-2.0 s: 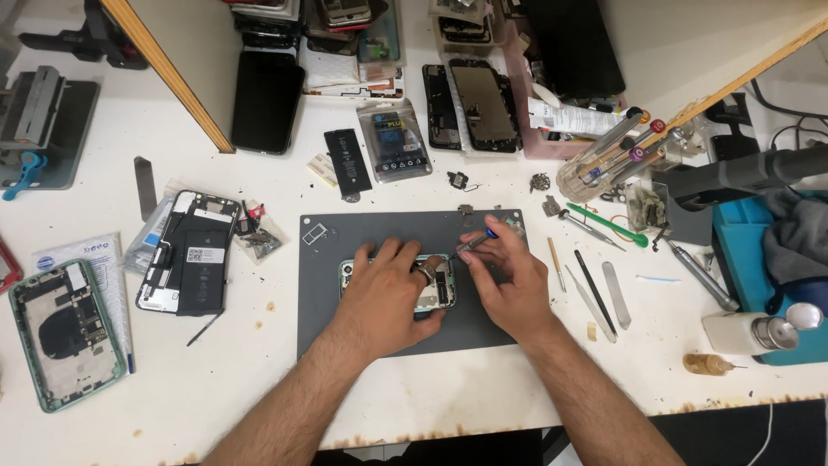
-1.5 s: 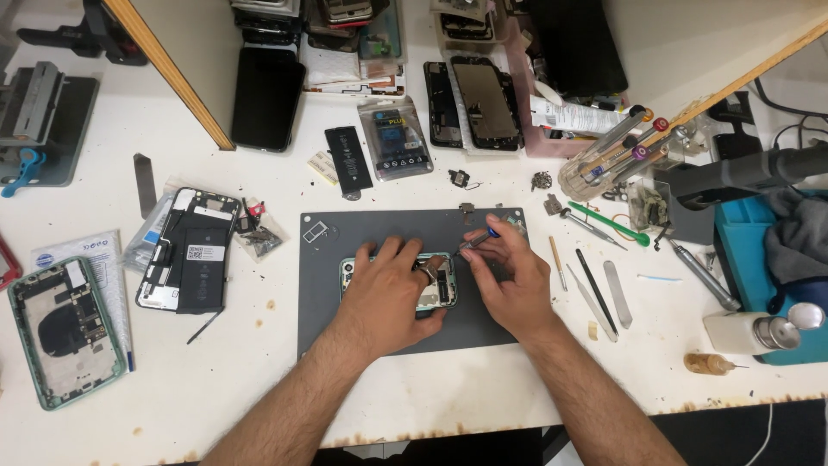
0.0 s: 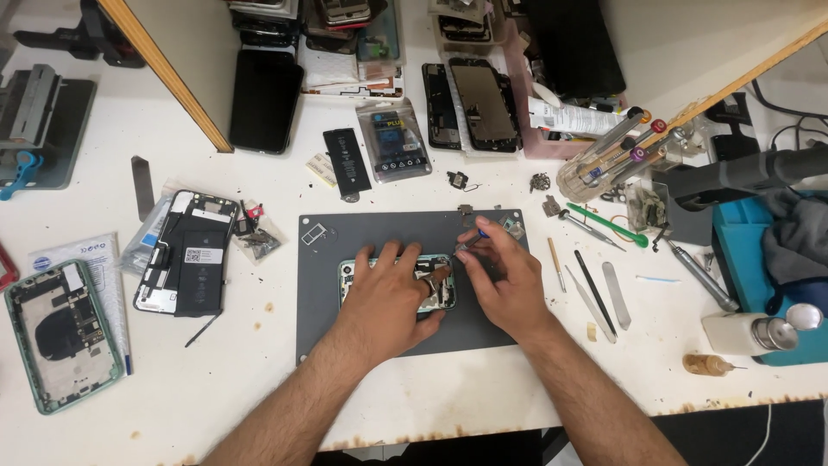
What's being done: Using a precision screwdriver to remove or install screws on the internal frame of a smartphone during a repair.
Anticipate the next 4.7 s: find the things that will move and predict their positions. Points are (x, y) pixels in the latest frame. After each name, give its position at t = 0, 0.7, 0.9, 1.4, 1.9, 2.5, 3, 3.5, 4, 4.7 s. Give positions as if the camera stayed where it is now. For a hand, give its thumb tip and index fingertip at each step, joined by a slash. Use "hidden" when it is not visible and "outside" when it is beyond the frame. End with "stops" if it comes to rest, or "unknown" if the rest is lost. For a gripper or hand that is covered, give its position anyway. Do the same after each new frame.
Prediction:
precision screwdriver with blue cap: (470, 241) (470, 242) (469, 241) (469, 241) (471, 241) (471, 241) (464, 249) (467, 247) (469, 247) (502, 238)
left hand: (438, 317)/(423, 297) (448, 305)/(426, 311) (445, 303)/(426, 310) (442, 305)/(427, 310) (438, 307)/(430, 312) (439, 300)/(431, 301) (437, 296)/(422, 295) (439, 295)/(435, 270) (430, 289)/(427, 271) (437, 296)/(430, 274)
right hand: (468, 255)/(479, 217) (466, 257)/(481, 217) (466, 256)/(480, 215) (469, 257)/(481, 216) (471, 256)/(485, 215) (470, 257)/(483, 215) (465, 258)/(467, 231) (464, 257)/(470, 227) (465, 256)/(475, 225) (490, 250)/(527, 198)

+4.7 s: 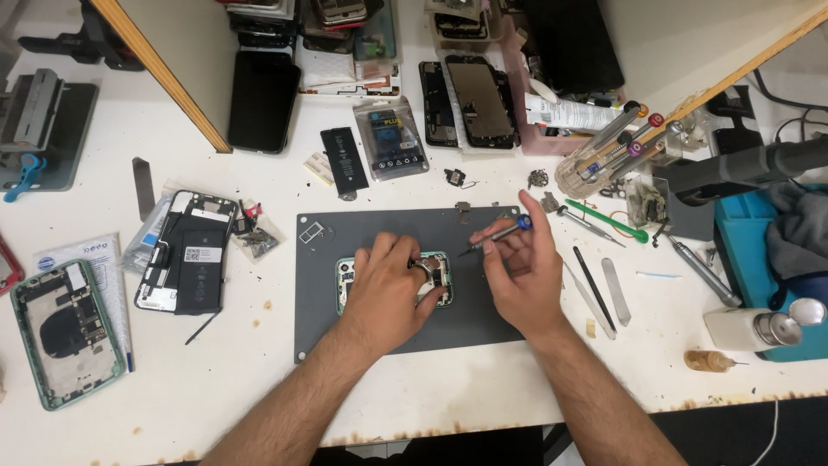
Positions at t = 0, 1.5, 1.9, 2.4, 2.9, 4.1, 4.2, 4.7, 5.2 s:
precision screwdriver with blue cap: (498, 234) (469, 303) stops
left hand: (434, 294)/(428, 272) (420, 300)/(416, 300) stops
right hand: (487, 246)/(522, 194) (471, 303)/(454, 295) stops

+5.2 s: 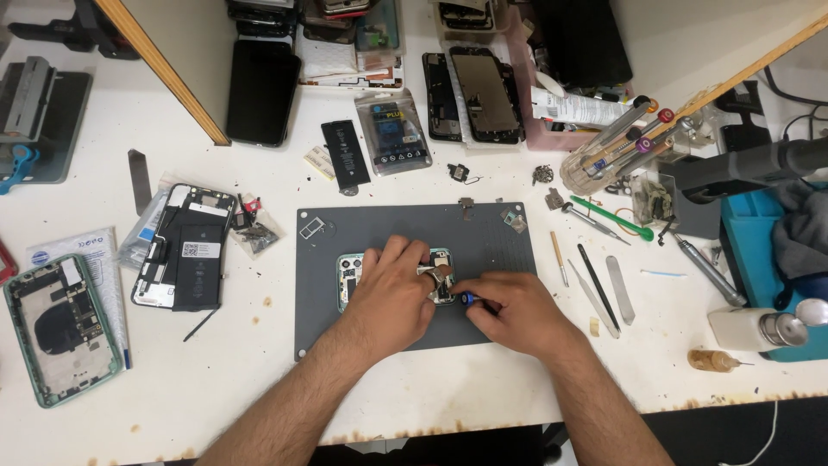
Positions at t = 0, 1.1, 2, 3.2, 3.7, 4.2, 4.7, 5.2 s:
precision screwdriver with blue cap: (470, 298) (470, 303) (499, 270) (544, 240) (531, 244) (530, 245) (518, 255) (514, 258)
left hand: (424, 300)/(419, 302) (422, 299)/(418, 303) (425, 300)/(420, 300) (423, 292)/(428, 280) (422, 291)/(431, 269) (419, 291)/(432, 269) (420, 287)/(427, 270) (419, 286)/(418, 280)
right hand: (471, 303)/(454, 289) (469, 305)/(453, 292) (500, 281)/(485, 261) (528, 259)/(589, 208) (518, 260)/(554, 214) (517, 261)/(553, 216) (508, 270)/(533, 232) (506, 272)/(527, 238)

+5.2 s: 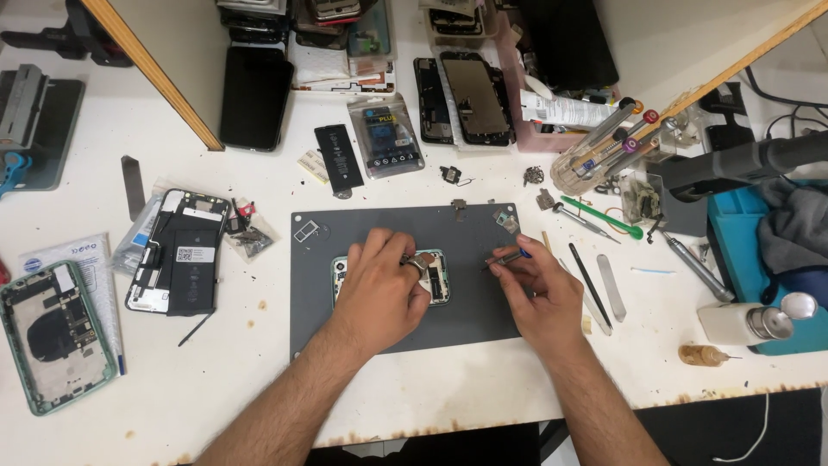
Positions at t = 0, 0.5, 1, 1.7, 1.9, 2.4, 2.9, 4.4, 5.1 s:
precision screwdriver with blue cap: (506, 258) (500, 261) (499, 265) (495, 272) (478, 280) (474, 282) (472, 283) (451, 299) (458, 296)
left hand: (413, 287)/(412, 281) (413, 286)/(407, 288) (414, 286)/(408, 288) (425, 306)/(418, 309) (425, 310)/(416, 316) stops
right hand: (499, 272)/(518, 238) (497, 273)/(510, 244) (493, 275)/(505, 246) (483, 289)/(516, 244) (469, 300)/(496, 254) (468, 299)/(491, 257) (466, 299)/(487, 259) (452, 304)/(450, 285) (461, 301)/(461, 279)

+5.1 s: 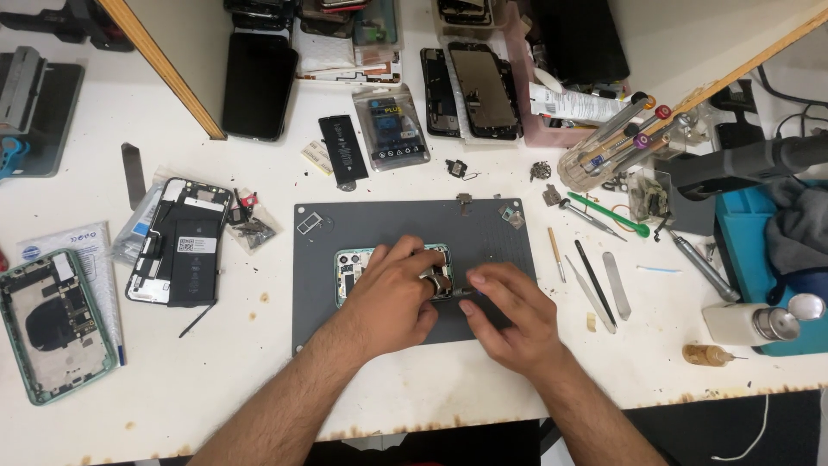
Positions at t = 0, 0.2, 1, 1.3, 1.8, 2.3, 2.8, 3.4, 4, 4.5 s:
precision screwdriver with blue cap: (463, 293) (461, 294) (463, 292) (465, 291) (465, 291) (469, 290) (569, 209) (527, 206) (523, 209) (520, 209)
left hand: (425, 308)/(421, 309) (426, 307)/(421, 308) (425, 309)/(419, 310) (425, 307)/(420, 310) (423, 306)/(417, 307) (424, 306)/(416, 307) (410, 278)/(406, 277) (375, 321)/(358, 242) (362, 321)/(356, 250) (365, 320)/(356, 250)
right hand: (466, 298)/(468, 275) (465, 299)/(466, 282) (469, 296)/(467, 277) (466, 300)/(471, 270) (470, 296)/(470, 272) (466, 299)/(472, 269) (543, 232)/(612, 173) (505, 227)/(554, 177) (503, 229)/(549, 180) (504, 228)/(545, 179)

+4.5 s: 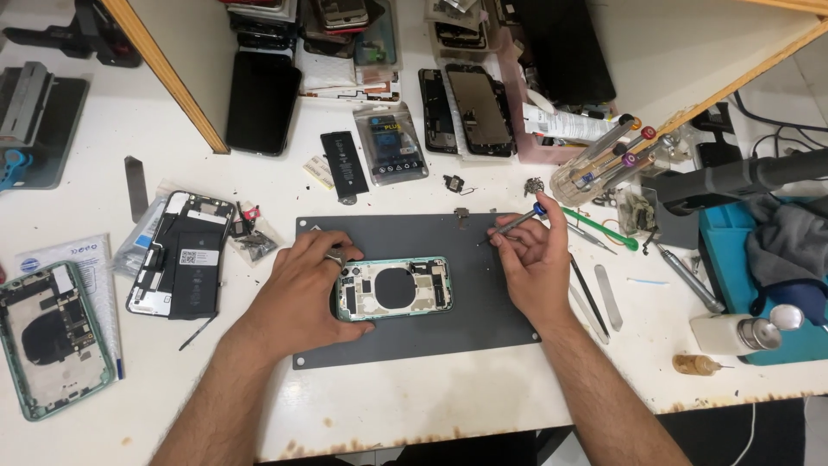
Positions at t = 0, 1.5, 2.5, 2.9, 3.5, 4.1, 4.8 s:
precision screwdriver with blue cap: (515, 223) (523, 219) (519, 223) (520, 226) (518, 229) (520, 228) (482, 232)
right hand: (499, 241)/(539, 194) (505, 231)/(512, 216) (499, 236)/(505, 221) (501, 239)/(505, 223) (501, 242)/(505, 226) (503, 241)/(508, 226) (466, 249)/(470, 213)

